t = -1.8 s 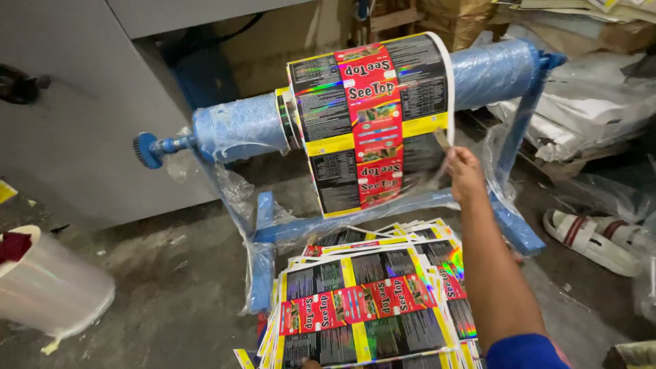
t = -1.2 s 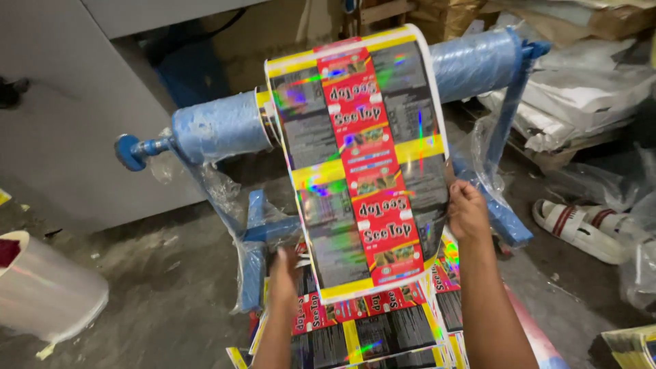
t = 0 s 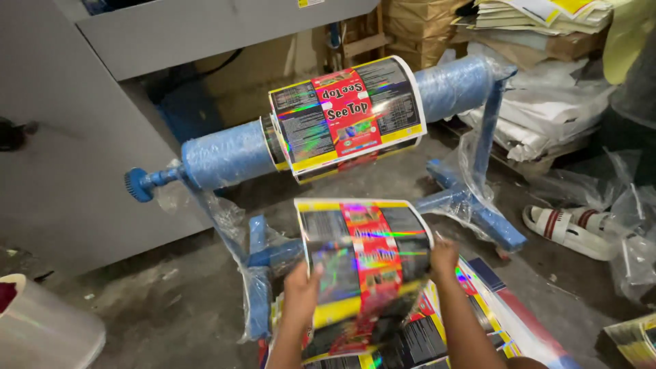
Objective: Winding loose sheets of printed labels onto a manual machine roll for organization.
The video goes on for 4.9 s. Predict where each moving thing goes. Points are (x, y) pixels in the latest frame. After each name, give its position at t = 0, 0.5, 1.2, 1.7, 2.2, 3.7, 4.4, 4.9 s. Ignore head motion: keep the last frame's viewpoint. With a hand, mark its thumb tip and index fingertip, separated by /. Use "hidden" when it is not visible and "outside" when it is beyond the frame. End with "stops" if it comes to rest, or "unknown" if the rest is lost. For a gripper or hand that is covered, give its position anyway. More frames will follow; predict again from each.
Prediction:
blue roller with roll of printed labels: (343, 120) (343, 120) (332, 109) (328, 107) (330, 118) (333, 110) (333, 113) (325, 113)
small knife blade: (436, 236) (426, 111) (412, 105) (419, 131) (437, 210) (437, 244) (367, 229) (432, 132)
printed SeeTop label sheet: (367, 272) (362, 287) (355, 314) (355, 314) (355, 314) hidden hidden hidden
printed SeeTop label sheet: (346, 113) (346, 113) (333, 98) (338, 112) (349, 155) (372, 275) (380, 310) (371, 316)
printed SeeTop label sheet: hidden hidden hidden hidden hidden (334, 100) (334, 108) (339, 151)
right hand: (438, 239)/(440, 236) (435, 124)/(432, 128) (413, 117)/(409, 117) (422, 146)/(418, 146) (440, 221)/(439, 224) (448, 248)/(447, 247) (379, 234)/(379, 235) (432, 150)/(436, 149)

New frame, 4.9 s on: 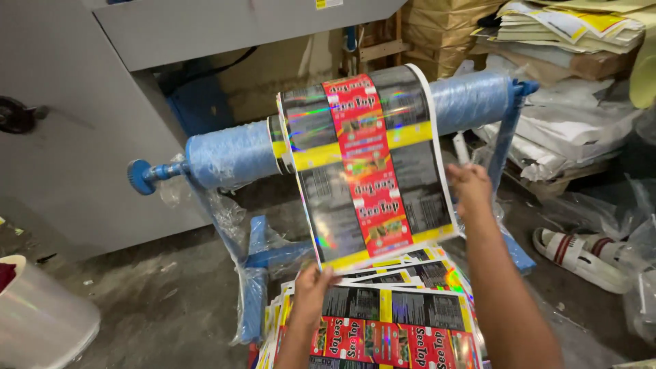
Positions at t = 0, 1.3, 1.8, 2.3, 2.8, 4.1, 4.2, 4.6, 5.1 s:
blue roller with roll of printed labels: (354, 125) (358, 131) (358, 131) (356, 133) (356, 127) (361, 126) (362, 126) (360, 123) (388, 130)
small knife blade: (461, 151) (448, 260) (460, 251) (472, 242) (475, 134) (452, 166) (461, 167) (466, 176) (486, 226)
printed SeeTop label sheet: (366, 164) (377, 304) (386, 339) (388, 361) stops
printed SeeTop label sheet: hidden (358, 111) (358, 111) (357, 115) (371, 152) (376, 220) (378, 218) (383, 246) (372, 316)
left hand: (328, 269)/(333, 268) (308, 301)/(308, 300) (301, 158)/(311, 169) (301, 157)/(307, 162) (323, 239)/(329, 235) (331, 226)/(335, 220) (332, 230)/(337, 225) (331, 240)/(334, 234) (338, 353)/(341, 348)
right hand: (460, 169)/(464, 169) (457, 259)/(458, 261) (391, 268)/(394, 267) (471, 263)/(468, 263) (471, 152)/(470, 150) (454, 175)/(454, 176) (460, 178)/(459, 180) (468, 184)/(470, 186) (470, 243)/(477, 243)

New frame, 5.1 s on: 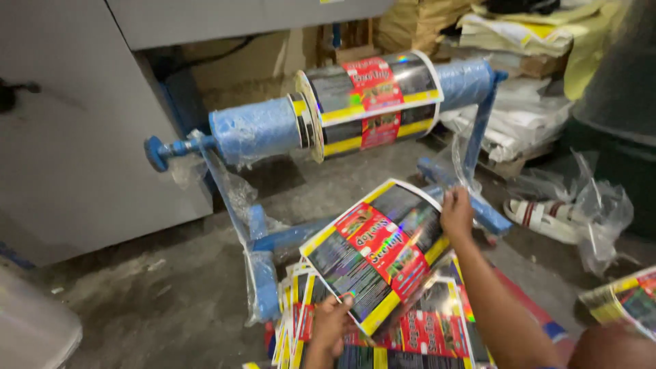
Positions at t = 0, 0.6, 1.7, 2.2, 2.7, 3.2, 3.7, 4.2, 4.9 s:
blue roller with roll of printed labels: (371, 106) (371, 106) (328, 104) (333, 104) (341, 101) (343, 104) (343, 100) (341, 102) (343, 97)
small knife blade: (458, 176) (455, 189) (475, 267) hidden hidden hidden hidden hidden hidden
printed SeeTop label sheet: (379, 254) (381, 311) (403, 274) (403, 274) (403, 274) (403, 274) hidden hidden hidden
printed SeeTop label sheet: (373, 85) (373, 85) (367, 77) (369, 102) (380, 131) (389, 169) (383, 233) (396, 286) (429, 268)
printed SeeTop label sheet: hidden hidden hidden hidden hidden (367, 65) (367, 65) (366, 77) (378, 119)
left hand: (350, 297)/(351, 293) (364, 344)/(368, 346) (313, 104)/(317, 111) (330, 167)/(330, 167) (305, 176)/(318, 175) (328, 194)/(330, 192) (310, 243)/(307, 240) (309, 116)/(315, 119) (323, 206)/(330, 201)
right hand: (447, 191)/(452, 192) (457, 197)/(457, 200) (482, 275)/(484, 273) (436, 176)/(422, 179) (425, 170)/(420, 169) (428, 177)/(422, 177) (424, 236)/(424, 238) (393, 252)/(390, 247) (426, 149)/(411, 149)

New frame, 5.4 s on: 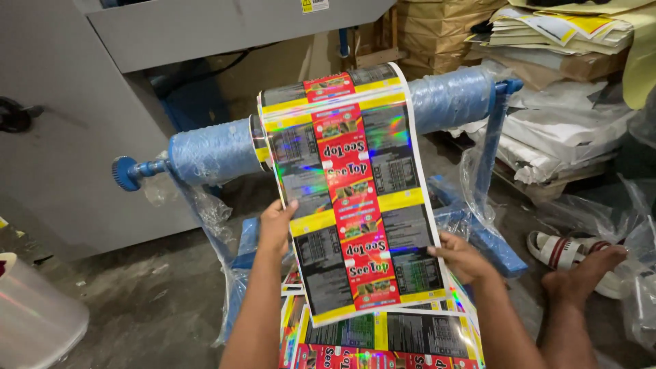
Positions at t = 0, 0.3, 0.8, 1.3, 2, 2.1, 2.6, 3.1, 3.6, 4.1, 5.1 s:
printed SeeTop label sheet: (354, 210) (357, 231) (400, 330) (377, 346) (374, 346) (374, 346) (374, 346) (374, 346) hidden hidden hidden
printed SeeTop label sheet: (330, 86) (330, 86) (330, 86) (336, 101) (346, 164) (349, 165) (355, 202) (356, 261) (401, 321) (381, 341) (381, 341)
printed SeeTop label sheet: hidden hidden hidden hidden hidden hidden (329, 96) (329, 96) (329, 96) (331, 120) (350, 187)
left hand: (296, 204)/(298, 201) (293, 222)/(296, 220) (274, 213)/(276, 209) (295, 133)/(303, 139) (273, 217)/(288, 208) (283, 200)/(290, 199) (299, 220)/(302, 218) (284, 265)/(283, 260) (282, 134)/(292, 136) (290, 169)/(300, 172) (294, 204)/(296, 201)
right hand: (428, 246)/(419, 233) (411, 216)/(408, 215) (427, 284)/(427, 277) (396, 304)/(399, 283) (421, 203)/(414, 198) (424, 217)/(417, 211) (422, 194)/(418, 191) (430, 268)/(427, 268) (413, 267)/(411, 258) (415, 206)/(405, 206) (428, 207)/(422, 206)

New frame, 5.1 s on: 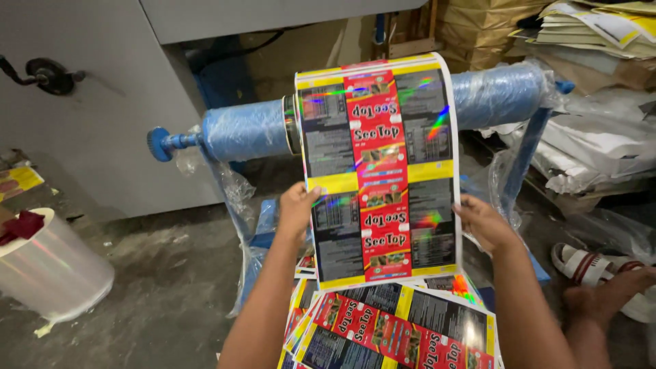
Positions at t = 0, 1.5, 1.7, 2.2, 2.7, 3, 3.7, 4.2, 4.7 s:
blue roller with roll of printed labels: (371, 115) (370, 106) (373, 111) (371, 146) (336, 126) (360, 117) (366, 121) (369, 120) (363, 111)
printed SeeTop label sheet: (379, 176) (378, 280) (394, 320) (369, 356) (369, 356) (369, 356) (369, 356) (369, 356) hidden
printed SeeTop label sheet: hidden (414, 73) (410, 85) (399, 147) (348, 126) (368, 120) (385, 166) (396, 214) (393, 248)
left hand: (319, 189)/(321, 187) (414, 85)/(382, 54) (393, 98)/(378, 67) (377, 154)/(379, 122) (304, 169)/(302, 174) (313, 169)/(316, 178) (321, 266)/(319, 278) (344, 172)/(336, 148) (448, 116)/(410, 77)
right hand: (455, 206)/(449, 204) (433, 290)/(429, 286) (428, 290)/(425, 277) (518, 335)/(522, 335) (502, 340)/(508, 332) (500, 341)/(508, 336) (493, 173)/(463, 175) (447, 227)/(445, 218) (450, 267)/(444, 256)

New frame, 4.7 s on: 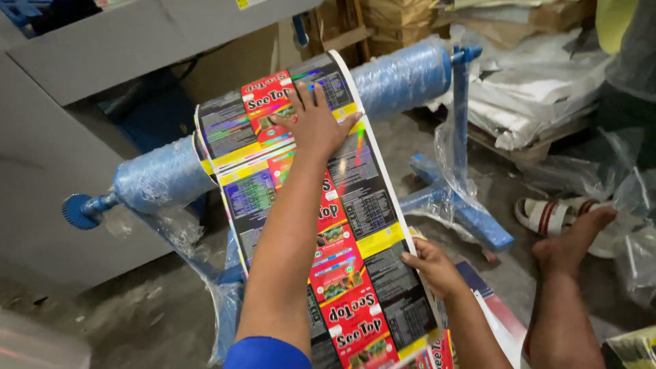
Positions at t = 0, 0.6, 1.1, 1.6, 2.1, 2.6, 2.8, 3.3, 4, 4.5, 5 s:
blue roller with roll of printed labels: (279, 128) (288, 128) (286, 128) (284, 132) (284, 116) (284, 113) (281, 124) (281, 138) (287, 129) (288, 125) (283, 128)
printed SeeTop label sheet: (333, 256) (326, 218) (374, 331) (326, 325) (326, 325) (326, 325) (326, 325) (326, 325) (326, 325) hidden hidden
printed SeeTop label sheet: (275, 108) (288, 110) (283, 111) (283, 133) (286, 120) (294, 148) (305, 188) (330, 246) (331, 247) (347, 289) (351, 343)
left hand: (358, 115)/(314, 86) (359, 120)/(316, 88) (283, 112)/(257, 91) (289, 162)/(275, 142) (269, 109)/(242, 92) (269, 140)/(250, 122) (267, 157)/(255, 140) (315, 133)/(289, 103) (362, 127)/(302, 92) (355, 121)/(303, 94) (274, 123)/(247, 102)
right hand: (403, 257)/(395, 247) (358, 262)/(358, 258) (390, 289)/(382, 273) (380, 160)/(373, 156) (380, 162)/(377, 166) (386, 192)/(382, 191) (400, 231)/(398, 231) (387, 243)/(381, 234) (383, 256)/(377, 249) (418, 290)/(408, 274) (352, 249)/(349, 235)

